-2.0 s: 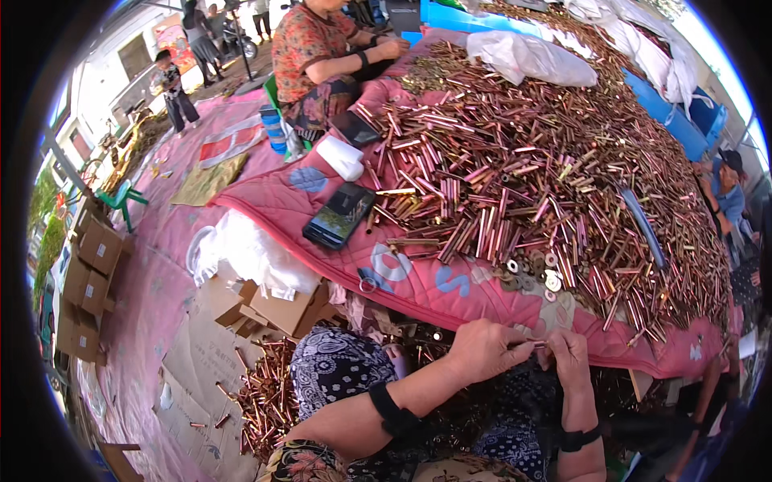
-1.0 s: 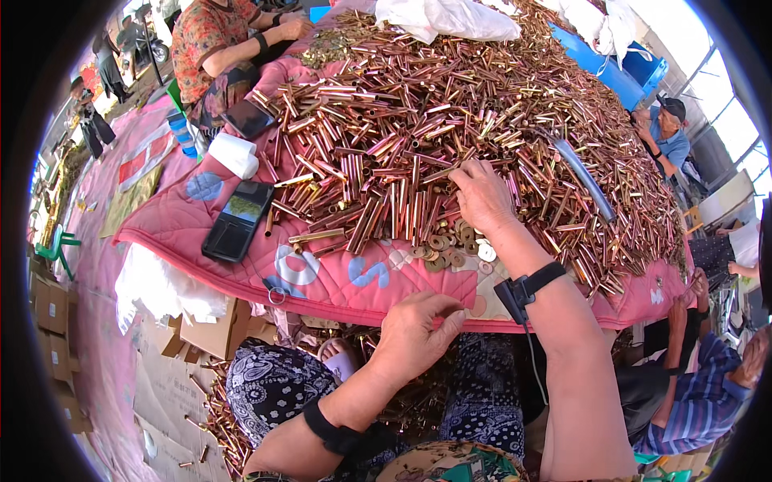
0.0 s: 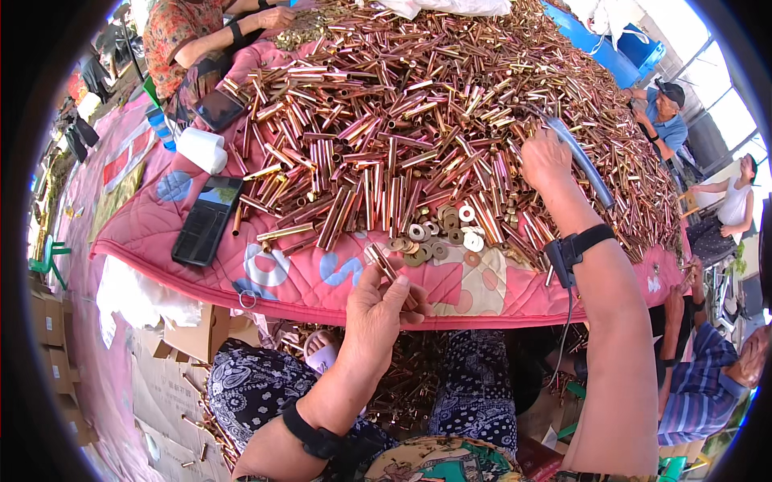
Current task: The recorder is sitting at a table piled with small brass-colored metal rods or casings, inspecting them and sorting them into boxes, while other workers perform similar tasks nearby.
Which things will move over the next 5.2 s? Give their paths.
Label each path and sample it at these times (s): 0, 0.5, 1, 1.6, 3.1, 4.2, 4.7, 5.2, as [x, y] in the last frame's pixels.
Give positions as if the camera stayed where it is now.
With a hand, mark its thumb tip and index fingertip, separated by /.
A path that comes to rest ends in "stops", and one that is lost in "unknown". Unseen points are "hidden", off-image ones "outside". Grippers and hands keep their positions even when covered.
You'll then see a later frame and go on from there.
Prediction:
brass-colored metal sleeve: [385, 265] [377, 264] [377, 270] [372, 255] [400, 284] [431, 294] [460, 303] [461, 305]
brass-colored threaded bolt: hidden [541, 147] [463, 255] hidden hidden hidden hidden hidden
left hand: [403, 275]/[403, 263] [393, 272]/[394, 259] [390, 275]/[393, 266] [387, 267]/[395, 255] [416, 289]/[427, 286] [425, 286]/[439, 304] [450, 299]/[452, 325] [449, 298]/[449, 326]
right hand: [536, 159]/[536, 154] [555, 142]/[563, 149] [477, 261]/[464, 249] [469, 255]/[462, 252] [428, 300]/[439, 278] [506, 231]/[506, 226] [483, 294]/[484, 281] [484, 297]/[493, 274]

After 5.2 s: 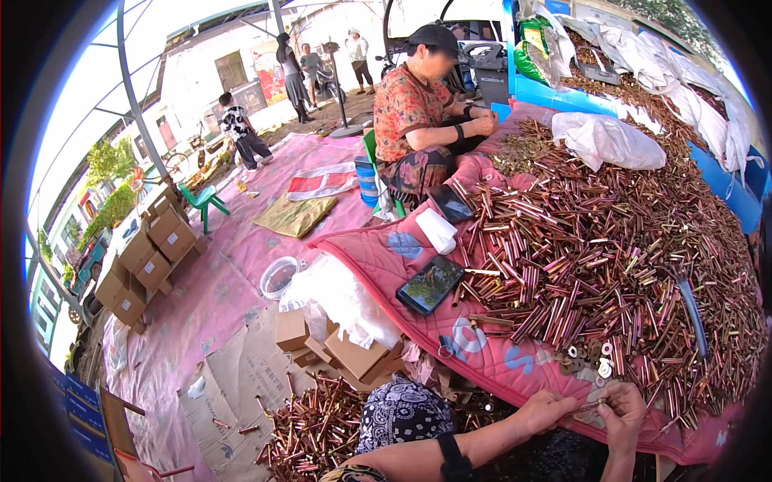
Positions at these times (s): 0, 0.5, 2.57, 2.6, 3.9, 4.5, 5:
brass-colored metal sleeve: [584, 407] [588, 415] [566, 424] [567, 423] hidden hidden hidden
brass-colored metal sleeve: hidden hidden hidden hidden [560, 379] [539, 366] [536, 364]
brass-colored threaded bolt: hidden hidden hidden hidden hidden [636, 363] [592, 387]
left hand: [579, 400]/[569, 421] [578, 412]/[568, 420] [560, 421]/[551, 421] [562, 421]/[553, 422] [566, 391]/[559, 396] [548, 371]/[550, 377] [543, 369]/[546, 375]
right hand: [601, 405]/[612, 391] [601, 413]/[611, 397] [583, 424]/[577, 426] [580, 425]/[574, 428] [641, 331]/[650, 340] [651, 372]/[650, 376] [598, 395]/[597, 386]

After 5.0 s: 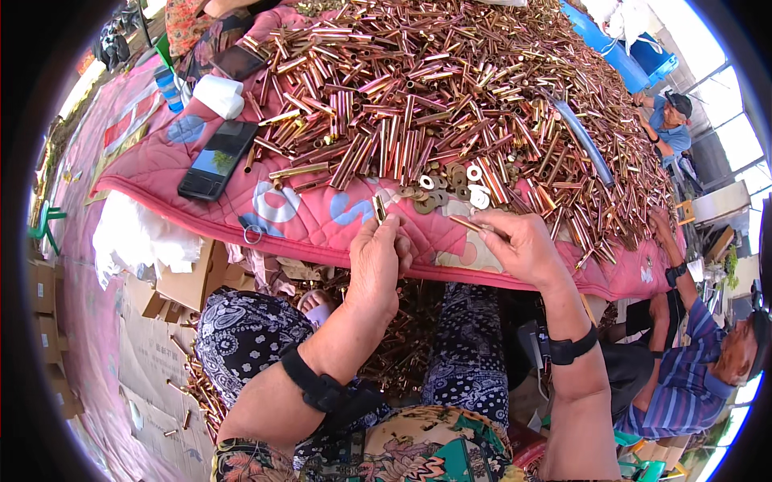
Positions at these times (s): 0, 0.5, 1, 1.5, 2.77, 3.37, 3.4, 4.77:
brass-colored metal sleeve: [380, 212] [381, 210] [392, 222] [385, 217] [403, 226] [422, 236] [426, 236] [466, 279]
brass-colored threaded bolt: [470, 225] [477, 235] [481, 236] [463, 239] hidden hidden hidden hidden
left hand: [392, 216]/[401, 223] [387, 218]/[401, 217] [392, 217]/[405, 214] [377, 205]/[394, 209] [396, 229]/[414, 236] [416, 237]/[434, 253] [418, 238]/[438, 256] [450, 275]/[449, 295]
right hand: [483, 234]/[477, 224] [495, 238]/[492, 234] [493, 242]/[468, 222] [478, 249]/[459, 228] [442, 164]/[451, 168] [470, 200]/[463, 183] [473, 206]/[464, 187] [494, 268]/[490, 267]

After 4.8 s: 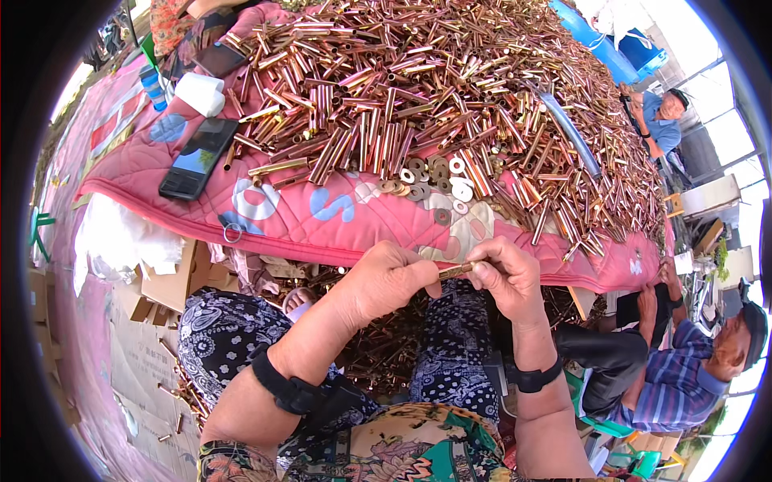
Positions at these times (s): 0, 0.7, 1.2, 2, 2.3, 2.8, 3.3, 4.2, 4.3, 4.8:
brass-colored metal sleeve: hidden hidden hidden hidden [517, 221] [483, 268] [397, 214] [395, 216] [395, 212] [378, 229]
left hand: [432, 270]/[432, 290] [434, 273]/[432, 268] [430, 276]/[424, 275] [424, 280]/[416, 278] [429, 273]/[426, 259] [454, 269]/[467, 243] [411, 225]/[416, 237] [404, 221]/[412, 232] [398, 219]/[410, 230] [374, 215]/[388, 222]
right hand: [478, 262]/[474, 260] [482, 246]/[468, 271] [478, 250]/[471, 273] [471, 249]/[468, 277] [519, 227]/[528, 227] [487, 276]/[496, 271] [545, 159]/[559, 146] [474, 229]/[469, 209] [469, 230]/[463, 213] [455, 206]/[441, 200]

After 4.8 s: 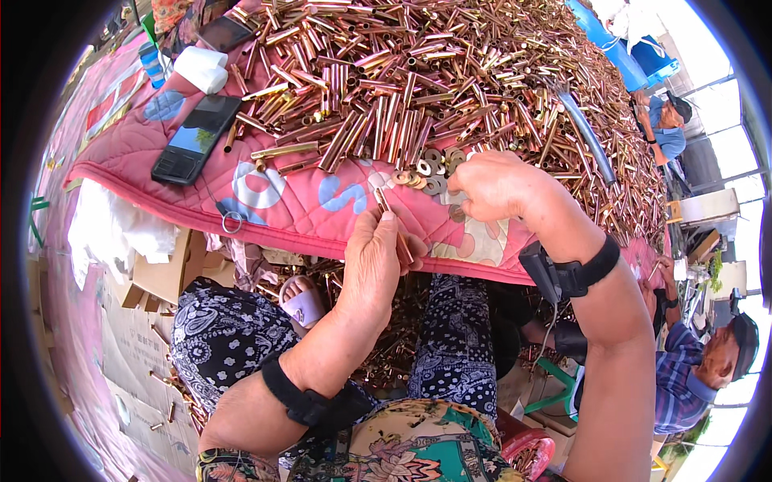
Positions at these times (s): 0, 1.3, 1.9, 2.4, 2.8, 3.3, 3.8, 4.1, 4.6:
brass-colored metal sleeve: [392, 224] [430, 216] [460, 254] [457, 257] [457, 254] [465, 257] [476, 265] [476, 271] [479, 274]
small brass hex nut: hidden [527, 199] [504, 227] [490, 235] [480, 236] [485, 246] hidden hidden hidden
left hand: [389, 209]/[403, 217] [425, 226]/[439, 235] [452, 252]/[462, 268] [449, 258]/[461, 274] [447, 256]/[461, 271] [447, 260]/[456, 273] [457, 276]/[461, 264] [468, 287]/[471, 273] [468, 279]/[461, 283]
right hand: [471, 202]/[455, 195] [522, 205]/[526, 199] [509, 225]/[504, 220] [499, 234]/[490, 230] [487, 237]/[474, 226] [492, 241]/[483, 242] [497, 253]/[490, 263] [503, 264]/[501, 269] [502, 269]/[503, 268]

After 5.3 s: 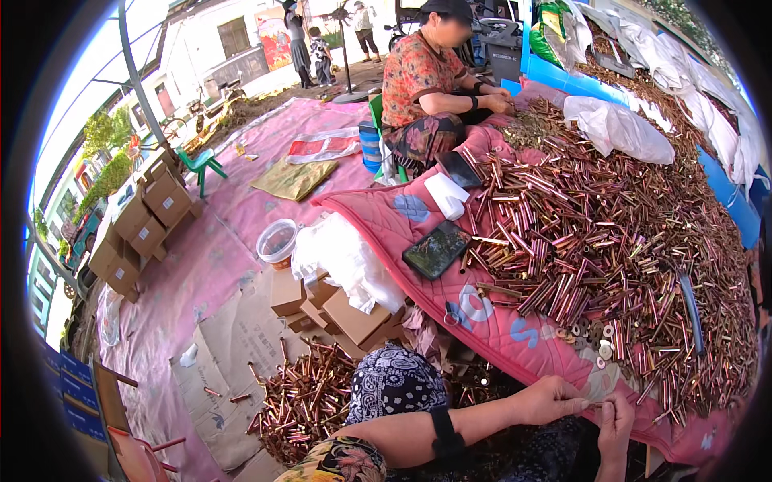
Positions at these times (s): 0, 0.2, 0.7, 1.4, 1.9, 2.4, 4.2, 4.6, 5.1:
brass-colored metal sleeve: [592, 405] [584, 417] [585, 408] [580, 412] [576, 413] [566, 418] hidden hidden hidden
left hand: [587, 404]/[584, 407] [580, 410]/[564, 433] [574, 410]/[569, 409] [574, 414]/[565, 412] [568, 416]/[561, 412] unknown
right hand: [607, 401]/[602, 410] [598, 420]/[602, 418] [611, 399]/[595, 413] [598, 410]/[589, 418] [586, 415]/[583, 415] [578, 418]/[572, 422] [536, 479]/[538, 481] [537, 479]/[538, 481] outside/[553, 481]

